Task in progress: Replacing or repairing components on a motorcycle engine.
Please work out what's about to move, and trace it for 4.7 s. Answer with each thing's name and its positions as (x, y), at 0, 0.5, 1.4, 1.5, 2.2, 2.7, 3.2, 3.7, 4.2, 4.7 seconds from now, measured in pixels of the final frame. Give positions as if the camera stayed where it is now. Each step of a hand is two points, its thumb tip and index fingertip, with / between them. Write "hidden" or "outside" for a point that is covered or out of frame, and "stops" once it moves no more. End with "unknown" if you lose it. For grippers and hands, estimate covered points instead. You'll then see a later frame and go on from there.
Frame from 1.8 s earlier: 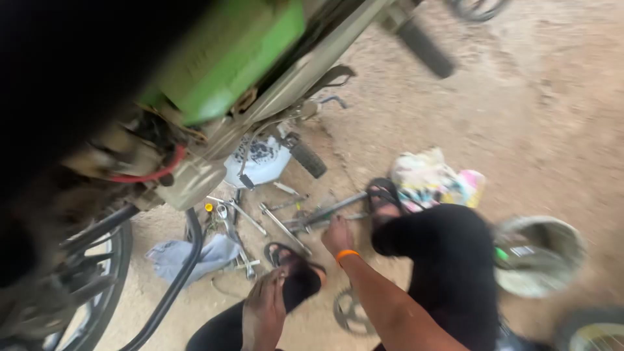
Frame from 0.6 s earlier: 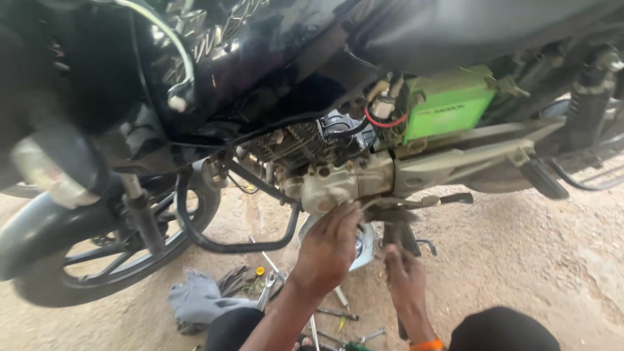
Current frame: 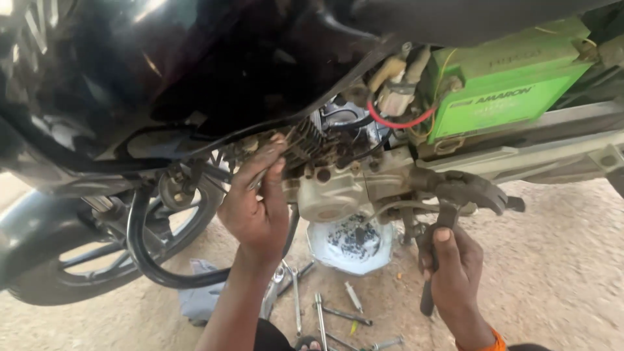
claw hammer: (446, 216) (448, 210) (430, 215) (430, 216) (431, 216) (435, 205) (433, 205) (447, 203) (452, 201) (444, 207)
thin metal punch: (259, 177) (290, 175) (303, 165) (301, 164) hidden hidden (358, 120) (367, 149) (361, 141) (388, 102)
left hand: (280, 162)/(273, 153) (306, 154)/(301, 150) (319, 145)/(315, 140) (317, 144)/(314, 138) (351, 162)/(349, 138) (339, 131)/(347, 132) (367, 125)/(378, 122) (362, 148)/(366, 149) (366, 143)/(368, 145) (355, 95)/(369, 95)
right hand: (445, 229)/(427, 245) (451, 223)/(430, 241) (434, 229)/(418, 247) (433, 230)/(416, 248) (433, 231)/(417, 250) (432, 218)/(419, 238) (431, 216)/(419, 238) (445, 213)/(431, 239) (449, 210)/(433, 236) (437, 217)/(428, 240)

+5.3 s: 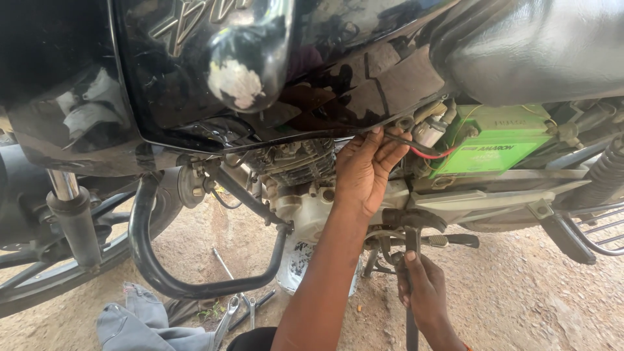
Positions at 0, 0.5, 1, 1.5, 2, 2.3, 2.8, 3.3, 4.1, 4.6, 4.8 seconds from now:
claw hammer: (412, 244) (412, 245) (419, 250) (445, 252) (475, 197) (499, 210) (487, 213) (485, 214) (469, 207) stops
thin metal punch: (409, 143) (406, 140) (401, 140) (392, 137) (395, 143) (399, 147) (403, 143) stops
left hand: (376, 128)/(386, 130) (373, 128)/(385, 128) (371, 131)/(383, 130) (365, 134)/(371, 131) (372, 140)/(377, 139) (372, 134)/(379, 134) (366, 135)/(373, 131) stops
right hand: (412, 253)/(399, 268) (412, 254)/(399, 270) (416, 259)/(408, 274) (438, 267)/(425, 275) (455, 220)/(453, 235) (475, 226)/(461, 238) (465, 230)/(453, 241) (464, 232)/(454, 242) (449, 225)/(444, 237) stops

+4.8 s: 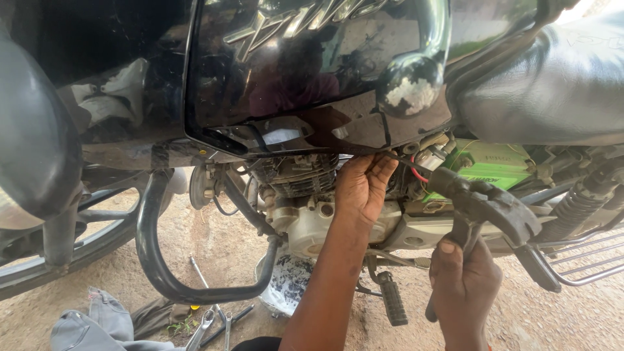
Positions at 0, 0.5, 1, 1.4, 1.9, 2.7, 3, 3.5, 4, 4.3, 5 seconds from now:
claw hammer: (467, 225) (462, 215) (493, 227) (475, 221) (473, 224) (459, 224) (457, 225) (456, 226) (452, 228) (469, 229) (459, 228)
thin metal punch: (403, 161) (402, 160) (406, 160) (404, 161) (403, 164) (395, 169) (395, 168) (396, 166) (389, 171) (395, 169) (393, 166)
right hand: (449, 240)/(441, 251) (444, 234)/(441, 238) (470, 240)/(455, 249) (460, 236)/(448, 249) (454, 237)/(444, 249) (443, 239)/(436, 247) (442, 239)/(434, 249) (439, 241)/(434, 248) (436, 245)/(429, 246) (450, 242)/(442, 254) (441, 243)/(433, 245)

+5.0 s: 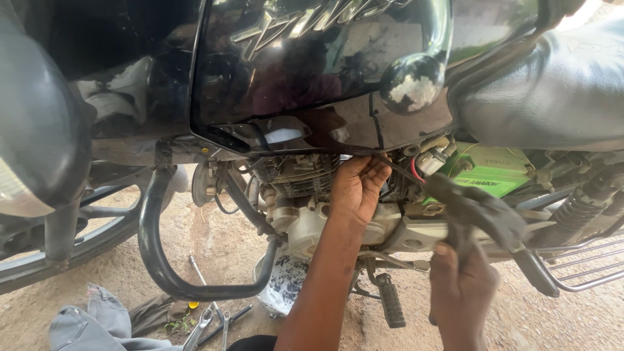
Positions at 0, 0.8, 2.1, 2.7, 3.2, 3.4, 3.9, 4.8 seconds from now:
claw hammer: (461, 231) (462, 235) (452, 232) (507, 226) (533, 221) (535, 222) (507, 218) (498, 214)
thin metal punch: (397, 169) (400, 170) (399, 170) (384, 186) (344, 203) (340, 197) (400, 165) (378, 181)
left hand: (366, 154)/(373, 154) (370, 155)/(379, 154) (374, 154)/(381, 155) (399, 187)/(393, 175) (374, 222)/(372, 235) (367, 213)/(361, 209) (412, 167)/(410, 147) (386, 170)/(388, 166)
right hand: (444, 246)/(436, 247) (442, 248)/(439, 256) (437, 248)/(430, 250) (489, 238)/(471, 253) (519, 233)/(496, 243) (523, 236)/(499, 240) (497, 230)/(481, 235) (488, 226)/(477, 224)

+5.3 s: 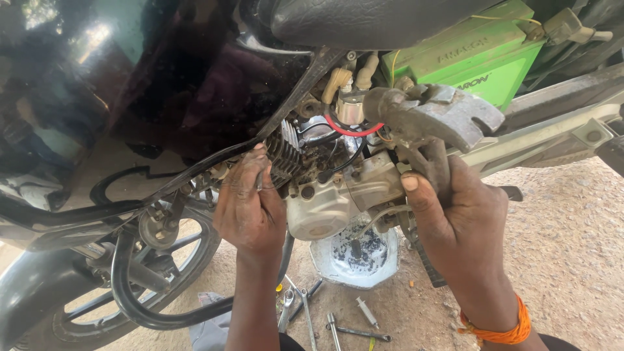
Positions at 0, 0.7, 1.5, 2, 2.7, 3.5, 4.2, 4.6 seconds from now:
claw hammer: (425, 148) (413, 154) (399, 159) (388, 184) (413, 183) (406, 194) (407, 202) (402, 209)
thin metal punch: (259, 178) (258, 177) (262, 172) (282, 155) (308, 133) (303, 135) hidden hidden
left hand: (266, 160)/(261, 159) (266, 160)/(261, 157) (269, 158)/(262, 155) (307, 173)/(301, 150) (326, 170)/(316, 161) (319, 167)/(310, 156) (307, 154)/(303, 131) (318, 161)/(302, 150)
right hand: (408, 175)/(420, 172) (396, 181)/(409, 163) (386, 186)/(402, 174) (376, 210)/(388, 206) (393, 204)/(405, 211) (383, 209)/(396, 200) (385, 220)/(398, 217) (380, 231)/(391, 210)

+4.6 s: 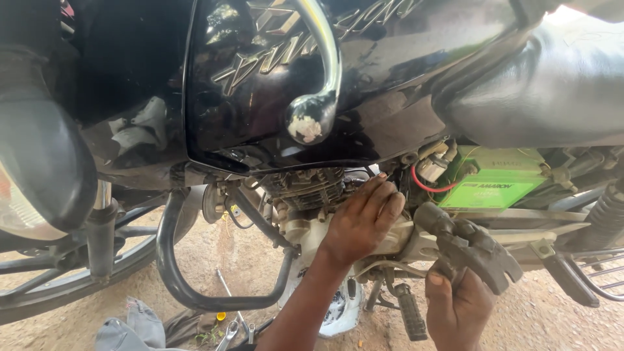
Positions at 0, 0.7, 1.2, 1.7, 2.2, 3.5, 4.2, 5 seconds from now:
claw hammer: (453, 261) (449, 263) (462, 268) (494, 282) (514, 272) (485, 267) (479, 265) hidden
left hand: (398, 206)/(397, 194) (395, 203)/(394, 188) (393, 196)/(394, 182) (396, 195)/(399, 180) (394, 204)/(395, 190) (394, 196)/(396, 179) (393, 194)/(396, 171) (397, 192)/(400, 172)
right hand: (437, 272)/(437, 260) (430, 274)/(442, 250) (443, 277)/(445, 267) (430, 271)/(442, 257) (481, 282)/(463, 277) (463, 281)/(455, 284) (454, 275)/(451, 269) unknown

